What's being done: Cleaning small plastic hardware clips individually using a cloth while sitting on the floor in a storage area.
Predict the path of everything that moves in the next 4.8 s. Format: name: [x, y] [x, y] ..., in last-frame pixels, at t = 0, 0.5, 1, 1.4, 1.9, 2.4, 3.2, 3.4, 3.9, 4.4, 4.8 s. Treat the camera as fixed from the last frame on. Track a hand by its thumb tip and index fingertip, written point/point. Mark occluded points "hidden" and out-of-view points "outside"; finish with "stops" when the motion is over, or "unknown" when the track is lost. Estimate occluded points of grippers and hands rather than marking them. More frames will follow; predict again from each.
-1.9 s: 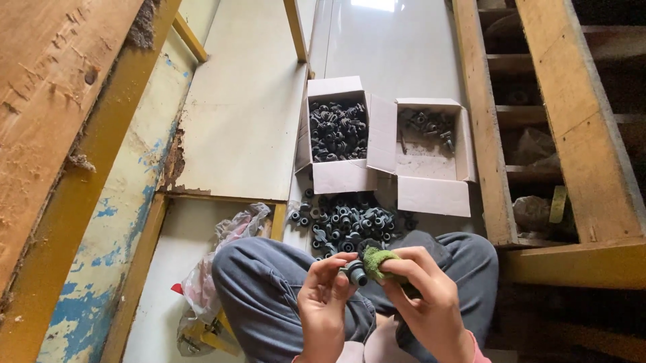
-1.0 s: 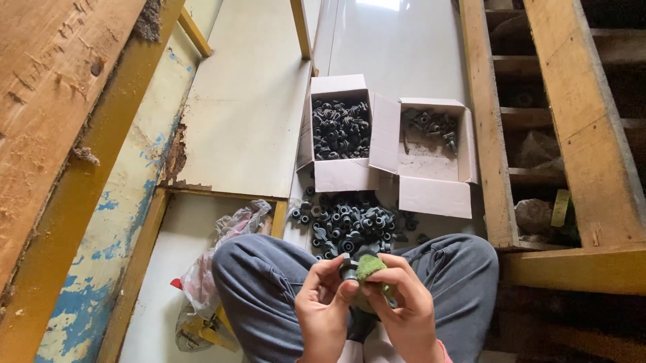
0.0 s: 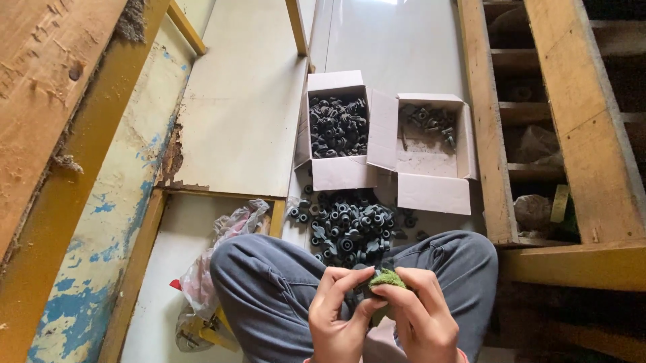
grey plastic clip: [365, 279] [365, 281] [365, 277] [363, 272] [364, 269] [363, 272] [367, 274] [368, 273] [365, 270] [368, 276] [360, 266]
green cloth: [387, 282] [388, 280] [385, 273] [374, 263] [381, 271] [385, 281] [388, 276] [384, 286] [380, 270] [380, 285] [379, 289]
left hand: [382, 302]/[373, 274] [379, 299]/[358, 274] [373, 286]/[375, 262] [367, 287]/[364, 259] [373, 286]/[356, 265] [370, 289]/[353, 266] [382, 294]/[362, 275] [380, 291]/[362, 272] [375, 289]/[361, 267] [376, 291]/[369, 267] [363, 282]/[351, 260]
right hand: [384, 297]/[379, 287] [379, 288]/[381, 282] [382, 282]/[375, 263] [377, 276]/[378, 261] [380, 282]/[381, 263] [376, 293]/[386, 278] [384, 290]/[386, 271] [383, 291]/[385, 274] [382, 290]/[381, 272] [385, 288]/[387, 278] [375, 297]/[379, 282]

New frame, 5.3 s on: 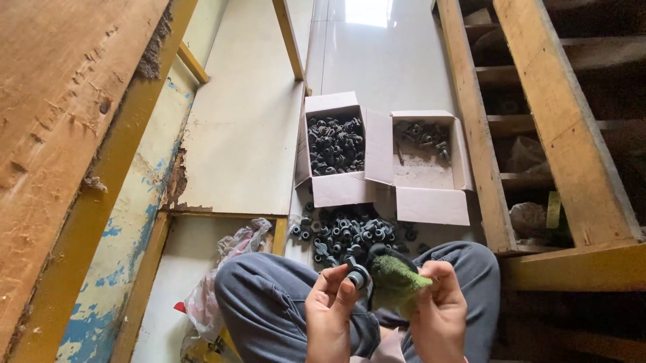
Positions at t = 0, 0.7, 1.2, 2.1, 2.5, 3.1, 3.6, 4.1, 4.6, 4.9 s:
grey plastic clip: [356, 275] [367, 282] [368, 281] [344, 283] [363, 300] [360, 294] [358, 282] [366, 288] [370, 297] [369, 298]
green cloth: [395, 282] [384, 291] [383, 289] [357, 310] [374, 293] [368, 300] [365, 299] [392, 275] [387, 280] [400, 272]
left hand: [349, 284]/[350, 270] [376, 297]/[366, 278] [375, 292]/[366, 263] [353, 297]/[351, 284] [353, 298]/[355, 288] [348, 294]/[352, 285] [360, 295]/[352, 273] [367, 301]/[358, 269] [371, 308]/[373, 286] [370, 307]/[373, 288]
right hand: [420, 287]/[423, 273] [386, 282]/[380, 272] [373, 296]/[372, 270] [360, 311]/[346, 285] [368, 297]/[360, 286] [369, 295]/[362, 273] [376, 291]/[365, 262] [386, 304]/[390, 291] [400, 297]/[404, 301] [392, 322]/[386, 319]

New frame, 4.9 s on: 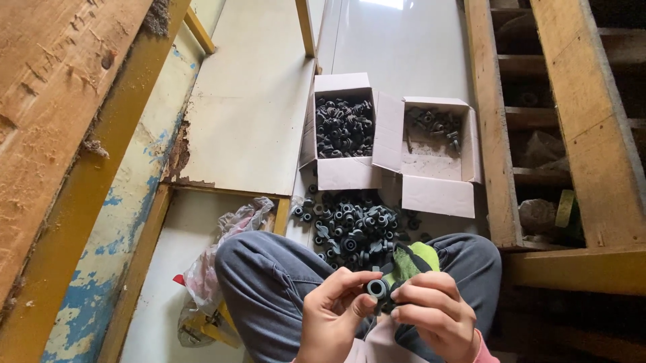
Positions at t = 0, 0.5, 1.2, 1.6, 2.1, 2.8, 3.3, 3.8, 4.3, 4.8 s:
grey plastic clip: [376, 289] [379, 286] [379, 291] [375, 288] [374, 288] [370, 283] [370, 281] [361, 272] [365, 267] [381, 273]
green cloth: [410, 265] [397, 271] [394, 273] [396, 275] [392, 274] [385, 275] [381, 268] [382, 286] [373, 275] [376, 266]
left hand: [377, 299]/[380, 280] [377, 295]/[382, 280] [368, 301]/[380, 283] [365, 297]/[378, 281] [367, 296]/[377, 281] [361, 291]/[371, 277] [366, 290]/[370, 274] [358, 279]/[358, 264] [363, 270]/[365, 261] [375, 279]/[383, 267]
right hand: [399, 315]/[393, 312] [398, 304]/[393, 304] [404, 284]/[402, 287] [385, 324]/[383, 316] [389, 317]/[386, 310] [379, 317]/[377, 311] [394, 291]/[403, 286] [400, 283]/[410, 275] [390, 288]/[374, 257] [389, 282]/[373, 255]

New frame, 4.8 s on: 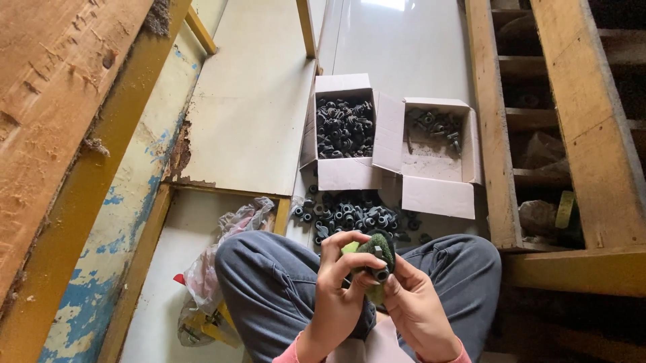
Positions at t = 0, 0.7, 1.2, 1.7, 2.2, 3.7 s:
grey plastic clip: [378, 270] [376, 266] [368, 271] [364, 263] [372, 273] hidden
green cloth: [373, 263] [371, 276] [371, 278] [366, 277] [369, 283] [363, 248]
left hand: [373, 276]/[380, 265] [350, 271]/[366, 259] [375, 285]/[358, 274] [359, 270]/[348, 276] [361, 285]/[358, 257] [343, 235]/[346, 234]
right hand: [387, 280]/[372, 253] [388, 278]/[397, 278] [381, 296]/[380, 282] [373, 284]/[372, 262] [389, 287]/[392, 277] [378, 225]/[361, 231]

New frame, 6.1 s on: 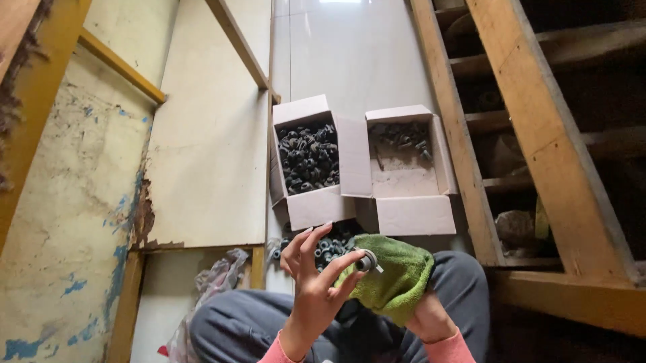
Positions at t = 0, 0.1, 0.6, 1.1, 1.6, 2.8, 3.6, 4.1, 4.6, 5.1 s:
grey plastic clip: [367, 262] [363, 286] [365, 324] [365, 313] hidden [368, 345] [365, 357] [359, 345] [356, 357] [354, 344]
green cloth: hidden [385, 293] [376, 340] [376, 330] [381, 337] [376, 352] outside [373, 356] [371, 362] [369, 359]
left hand: [368, 270]/[363, 252] [366, 294]/[362, 275] [336, 334]/[344, 301] [346, 335]/[347, 310] [361, 348]/[356, 334] [358, 358]/[344, 311] outside/[351, 356] [340, 345]/[343, 345] [343, 346]/[337, 357] [333, 349]/[333, 353]

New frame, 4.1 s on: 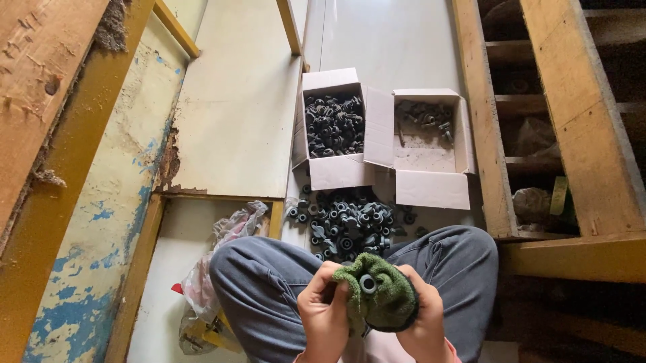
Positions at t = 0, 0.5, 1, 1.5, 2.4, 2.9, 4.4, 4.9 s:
grey plastic clip: [368, 284] [364, 294] [364, 283] [365, 300] [359, 285] [372, 281] [357, 270] [356, 287]
green cloth: [381, 295] [378, 301] [376, 298] [381, 310] [367, 302] [375, 295] [378, 286] [374, 277]
left hand: [351, 281]/[353, 281] [352, 283]/[345, 291] [343, 283]/[342, 287] [361, 301]/[348, 297] [349, 289]/[344, 284] [355, 288]/[363, 266] [356, 284]/[343, 259] [347, 282]/[345, 285]
right hand: [382, 304]/[380, 276] [372, 293]/[381, 282] [370, 306]/[373, 284] [371, 306]/[387, 297] [364, 302]/[367, 281] [370, 299]/[383, 283] [385, 279]/[380, 268] [384, 274]/[373, 265]

